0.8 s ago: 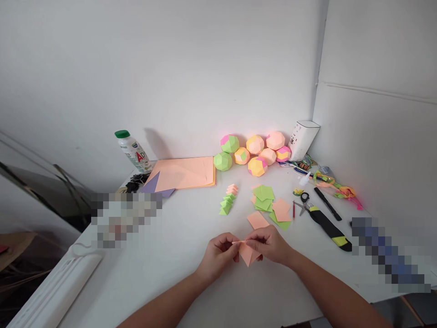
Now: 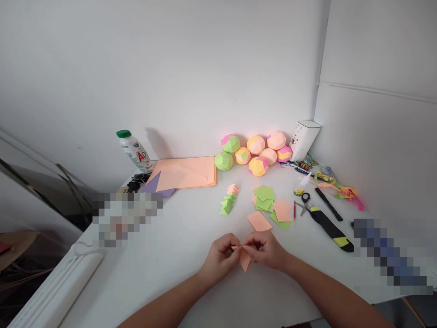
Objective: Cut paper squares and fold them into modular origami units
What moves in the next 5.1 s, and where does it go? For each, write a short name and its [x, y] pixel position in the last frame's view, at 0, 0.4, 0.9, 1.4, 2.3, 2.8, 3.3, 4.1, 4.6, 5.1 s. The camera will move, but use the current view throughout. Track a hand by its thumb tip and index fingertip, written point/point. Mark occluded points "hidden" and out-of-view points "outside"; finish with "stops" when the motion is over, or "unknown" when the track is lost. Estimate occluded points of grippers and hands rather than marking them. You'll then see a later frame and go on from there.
peach origami paper: [244, 256] [242, 249] [247, 254] [244, 246] [243, 243] [242, 248] [241, 250] [243, 251] [244, 246] [240, 234]
left hand: [241, 248]/[239, 253] [236, 243]/[232, 252] [238, 242]/[236, 249] [238, 238]/[233, 234] [240, 243]/[241, 233] [240, 244]/[242, 237] [241, 244]/[243, 236] [242, 241]/[242, 248] [244, 243]/[247, 247] [240, 234]/[238, 244]
right hand: [245, 249]/[245, 253] [257, 238]/[259, 242] [246, 246]/[249, 253] [247, 238]/[245, 242] [249, 239]/[244, 234] [247, 242]/[243, 242] [246, 241]/[242, 241] [246, 242]/[242, 246] [246, 240]/[244, 243] [246, 244]/[244, 229]

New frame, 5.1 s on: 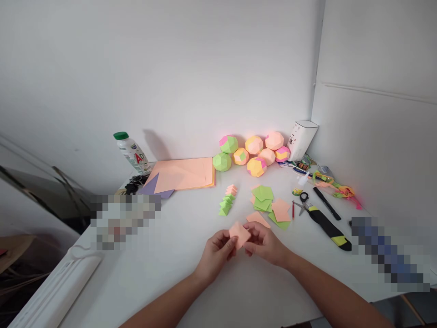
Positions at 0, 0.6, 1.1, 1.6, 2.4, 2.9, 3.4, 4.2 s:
peach origami paper: [239, 235] [240, 243] [241, 244] [241, 243] [239, 242] [240, 245] [240, 246] [242, 239]
left hand: [238, 235]/[237, 245] [238, 238]/[234, 230] [240, 244]/[242, 236] [241, 246]/[243, 235] [240, 244]/[243, 243] [240, 250]/[245, 252] [239, 239]/[241, 249] [242, 242]/[246, 247]
right hand: [244, 244]/[242, 230] [247, 239]/[244, 238] [247, 242]/[241, 236] [247, 242]/[243, 241] [244, 247]/[239, 246] [247, 245]/[245, 250] [250, 244]/[246, 253] [249, 236]/[248, 236]

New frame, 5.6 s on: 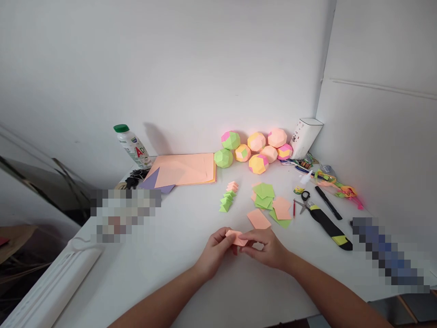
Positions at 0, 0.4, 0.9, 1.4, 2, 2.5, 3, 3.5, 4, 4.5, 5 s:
peach origami paper: [237, 238] [240, 243] [242, 239] [243, 239] [243, 240] [243, 241] [244, 242] [243, 241] [243, 251] [247, 254] [241, 237]
left hand: [236, 233]/[237, 243] [241, 235]/[239, 245] [243, 237]/[247, 246] [242, 238]/[248, 248] [246, 242]/[249, 247] [245, 242]/[242, 251] [245, 246]/[238, 253] [243, 242]/[234, 251] [246, 253]/[239, 262] [246, 254]/[241, 268] [238, 231]/[239, 240]
right hand: [244, 248]/[237, 240] [249, 243]/[241, 248] [243, 241]/[248, 244] [244, 237]/[250, 240] [242, 239]/[247, 242] [244, 244]/[246, 248] [245, 250]/[252, 253] [252, 247]/[255, 247] [242, 249]/[248, 253] [242, 243]/[247, 253] [246, 242]/[248, 245]

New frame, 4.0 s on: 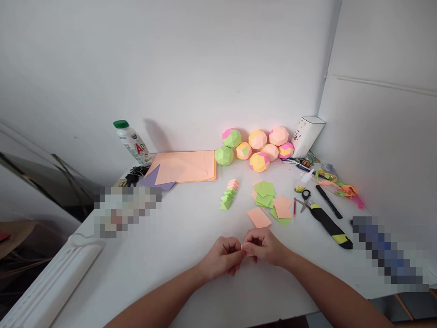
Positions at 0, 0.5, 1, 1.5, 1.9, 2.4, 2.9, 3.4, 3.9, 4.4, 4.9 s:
peach origami paper: [243, 249] [247, 252] [242, 234] [241, 235] [240, 233] [241, 234] [240, 236] [240, 235] [243, 229] stops
left hand: [247, 250]/[239, 259] [246, 252]/[241, 266] [239, 229]/[239, 238] [244, 234]/[243, 234] [243, 238]/[246, 228] [242, 241]/[242, 224] [241, 238]/[245, 227] [242, 241]/[246, 226] [243, 238]/[242, 238] [242, 239]/[241, 243] [242, 233]/[238, 243]
right hand: [242, 246]/[248, 251] [243, 241]/[248, 250] [246, 239]/[249, 243] [245, 242]/[242, 245] [244, 237]/[245, 238] [243, 240]/[245, 243] [244, 244]/[245, 247] [245, 243]/[242, 244] [245, 237]/[245, 242] [244, 237]/[245, 238] [245, 234]/[248, 230]

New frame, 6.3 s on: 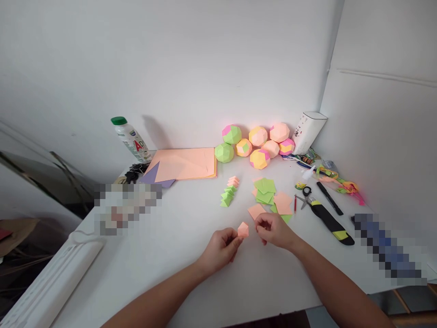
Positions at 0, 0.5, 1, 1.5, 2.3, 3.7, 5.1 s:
peach origami paper: [243, 231] [250, 223] [244, 230] [240, 233] [241, 232] [242, 234] [244, 235]
left hand: [245, 236]/[236, 248] [242, 230]/[239, 241] [243, 232]/[238, 242] [242, 231]/[238, 238] [243, 234]/[244, 232] [244, 234]/[243, 225] [244, 234]/[239, 245]
right hand: [257, 233]/[257, 234] [251, 228]/[258, 233] [244, 237]/[250, 242] [246, 240]/[247, 237] [248, 237]/[241, 241] [249, 241]/[243, 231] [247, 239]/[243, 230]

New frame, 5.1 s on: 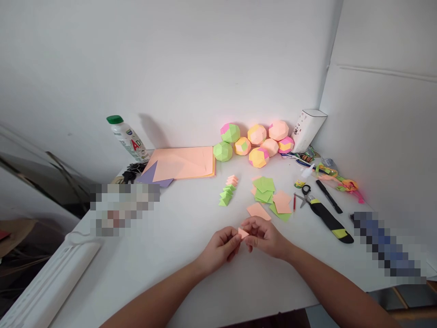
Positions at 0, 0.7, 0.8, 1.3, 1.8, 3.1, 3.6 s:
peach origami paper: [242, 234] [242, 233] [242, 233] [237, 222] [220, 207] stops
peach paper square: [258, 210] [258, 210] [258, 210] [258, 210] hidden [248, 223] [241, 227]
left hand: [243, 233]/[238, 244] [241, 232]/[239, 247] [241, 231]/[239, 245] [231, 219]/[234, 231] [221, 220]/[233, 220] [242, 226]/[242, 239] [238, 225]/[237, 233]
right hand: [245, 238]/[242, 229] [246, 234]/[239, 234] [246, 234]/[239, 233] [242, 220]/[241, 225] [229, 201]/[225, 204] [257, 217]/[261, 226] [248, 226]/[249, 222]

